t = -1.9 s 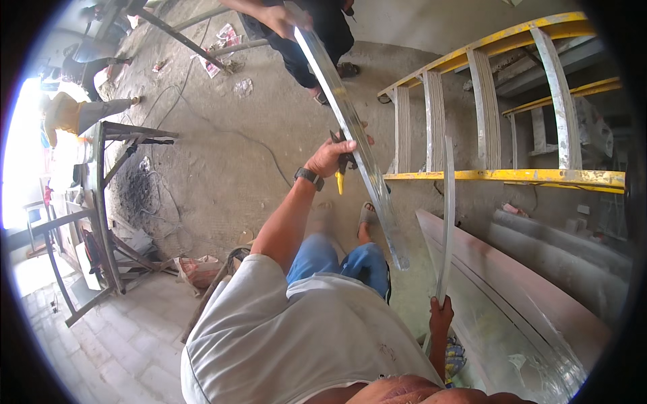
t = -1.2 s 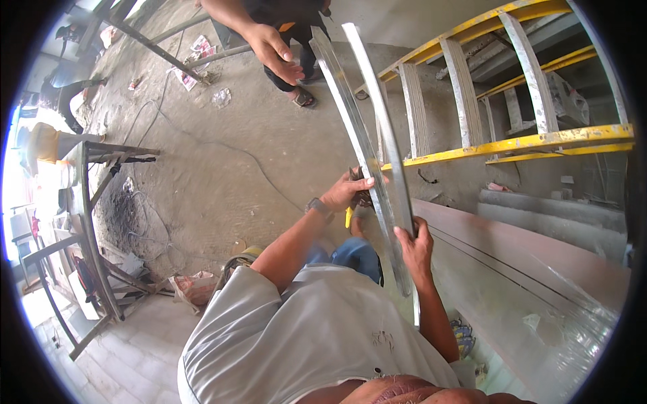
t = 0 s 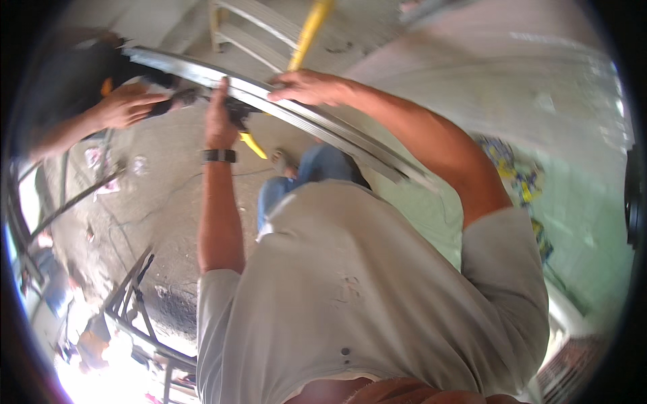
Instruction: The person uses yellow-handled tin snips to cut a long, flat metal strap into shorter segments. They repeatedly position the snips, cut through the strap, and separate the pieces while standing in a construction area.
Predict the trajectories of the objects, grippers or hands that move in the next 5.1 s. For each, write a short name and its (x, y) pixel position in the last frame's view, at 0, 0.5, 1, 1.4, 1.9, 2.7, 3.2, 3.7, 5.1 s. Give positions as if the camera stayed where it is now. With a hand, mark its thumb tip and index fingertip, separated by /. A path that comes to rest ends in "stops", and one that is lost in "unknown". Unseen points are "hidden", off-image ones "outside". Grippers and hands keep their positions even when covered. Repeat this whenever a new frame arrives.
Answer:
silver metal channel strip: (278, 109) (260, 93) (257, 95) (244, 100) (220, 86) (132, 220) (148, 295) (134, 260) (169, 171)
silver metal channel strip: (298, 105) (270, 93) (262, 94) (249, 98) (247, 52) (243, 65) (156, 106) (161, 2) outside
yellow-handled tin snips: (239, 119) (256, 118) (255, 126) (256, 133) (245, 118) (166, 208) (167, 266) (161, 247) (182, 166)
left hand: (221, 80)/(236, 79) (245, 83)/(251, 85) (250, 100)/(250, 83) (258, 105)/(250, 88) (250, 101)/(234, 75) (165, 191)/(149, 195) (162, 253)/(150, 262) (163, 233)/(147, 237) (194, 153)/(180, 154)
right hand: (265, 100)/(269, 86) (291, 122)/(284, 86) (296, 120)/(283, 100) (292, 134)/(280, 95) (307, 106)/(308, 71) (336, 123)/(329, 100) (231, 129)/(224, 112) (179, 59)/(185, 40) (174, 26)/(179, 16)

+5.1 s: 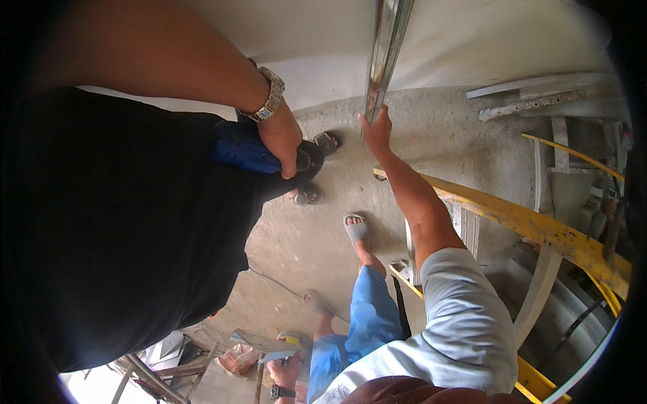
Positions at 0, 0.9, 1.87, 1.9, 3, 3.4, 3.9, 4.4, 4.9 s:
silver metal channel strip: (265, 351) (212, 343) outside outside outside outside outside outside outside
silver metal channel strip: (385, 50) (385, 65) stops
yellow-handled tin snips: (284, 364) (266, 373) outside (275, 402) (370, 359) (376, 365) (369, 385) (350, 402) (364, 395)
left hand: (300, 353)/(283, 342) (275, 366)/(253, 359) outside/(241, 399) outside/(241, 400) outside outside outside outside outside
right hand: (359, 114)/(376, 105) (315, 342)/(318, 332) (291, 402)/(272, 402) (293, 403)/(274, 403) (370, 357)/(377, 361) (374, 365)/(385, 367) (372, 400)/(377, 378) outside/(362, 396) outside/(370, 383)

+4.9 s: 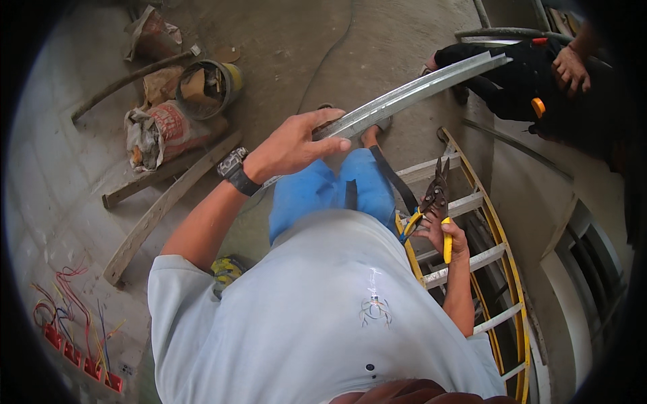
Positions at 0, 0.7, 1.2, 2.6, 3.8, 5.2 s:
silver metal channel strip: (362, 117) (355, 118) (346, 136) (344, 146) (379, 154) (279, 19)
yellow-handled tin snips: (435, 202) (416, 197) (410, 197) (391, 155) (406, 158) (400, 141)
left hand: (350, 148)/(345, 120) (332, 144)/(340, 103) (323, 166)/(323, 137) (332, 167)/(333, 135) (376, 148)/(360, 152) (333, 84)/(340, 79)
right hand: (445, 227)/(424, 199) (411, 233)/(400, 203) (411, 230)/(411, 221) (407, 164)/(373, 155) (418, 161)/(389, 151) (398, 189)/(390, 131)

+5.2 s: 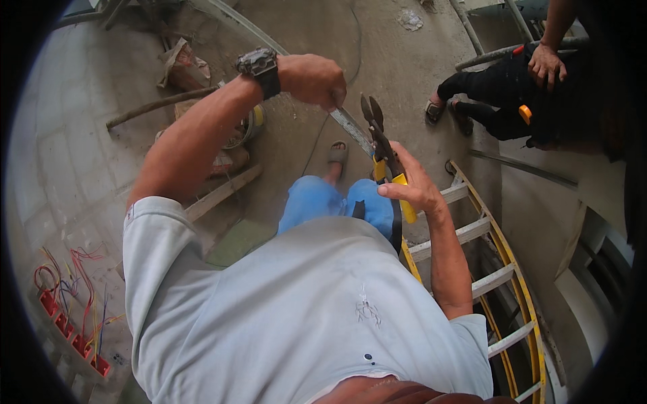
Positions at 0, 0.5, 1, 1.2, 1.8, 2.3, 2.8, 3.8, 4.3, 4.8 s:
silver metal channel strip: (286, 59) (296, 61) (315, 60) (309, 45) (258, 88) (284, 95) (320, 63) (311, 32) (316, 24) (310, 28)
yellow-handled tin snips: (383, 151) (417, 141) (407, 130) (387, 122) (370, 182) (385, 183) (406, 142) (339, 95) (330, 88) (314, 78)
left hand: (328, 109)/(334, 106) (324, 92)/(331, 79) (349, 102)/(357, 96) (341, 85)/(333, 71) (253, 115)/(254, 103) (267, 110)/(285, 115) (312, 79)/(308, 68) (293, 31)/(305, 47) (300, 20)/(308, 39) (297, 25)/(304, 35)
right hand: (381, 189)/(377, 146) (407, 188)/(395, 133) (387, 178)/(387, 122) (356, 165)/(368, 111) (369, 203)/(365, 189) (388, 221)/(375, 192) (401, 182)/(398, 144) (327, 128)/(340, 97) (311, 121)/(338, 92) (298, 108)/(319, 87)

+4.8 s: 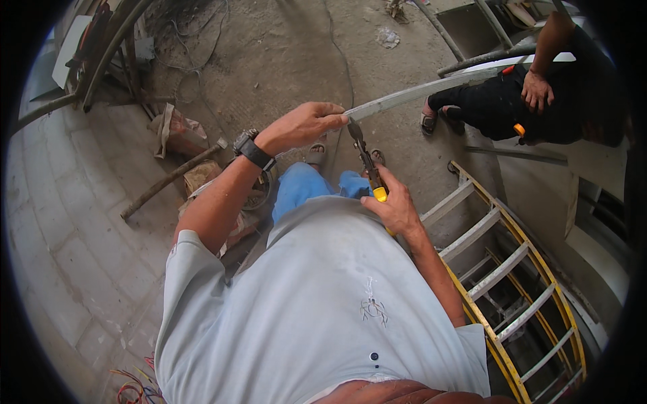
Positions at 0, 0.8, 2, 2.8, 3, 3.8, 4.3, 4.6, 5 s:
silver metal channel strip: (354, 114) (349, 112) (348, 141) (350, 143) (353, 140) (357, 146) (357, 152) (360, 151) (373, 162)
yellow-handled tin snips: (368, 164) (367, 159) (360, 178) (363, 180) (365, 178) (367, 183) (367, 187) (372, 186) (384, 206)
left hand: (347, 118)/(343, 117) (329, 131)/(343, 108) (330, 149)/(339, 138) (333, 150)/(344, 138) (336, 145)/(342, 140) (340, 151)/(349, 144) (339, 160)/(350, 148) (344, 161)/(350, 149) (356, 174)/(361, 157)
right hand: (365, 198)/(371, 170) (363, 194)/(372, 163) (355, 200)/(363, 185) (359, 200)/(365, 193) (362, 199)/(368, 190) (363, 203)/(371, 200) (366, 208)/(373, 205) (373, 208)/(380, 203) (381, 220)/(388, 206)

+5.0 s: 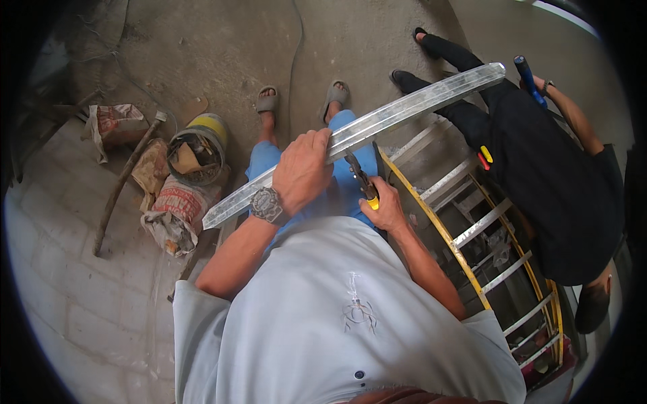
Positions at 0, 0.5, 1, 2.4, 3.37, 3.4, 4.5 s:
silver metal channel strip: (346, 138) (337, 131) (331, 125) (318, 123) (315, 128) (315, 128) (312, 136)
yellow-handled tin snips: (363, 182) (359, 172) (355, 162) (346, 153) (364, 168) (364, 168) (347, 168)
left hand: (323, 156)/(328, 134) (317, 149)/(322, 128) (311, 138)/(315, 124) (305, 138)/(305, 125) (285, 156)/(301, 123) (285, 156)/(301, 123) (284, 156)/(301, 132)
right hand: (361, 200)/(367, 180) (360, 193)/(363, 176) (355, 183)/(360, 173) (358, 174)/(365, 167) (366, 202)/(370, 181) (366, 203)/(370, 182) (349, 193)/(350, 172)

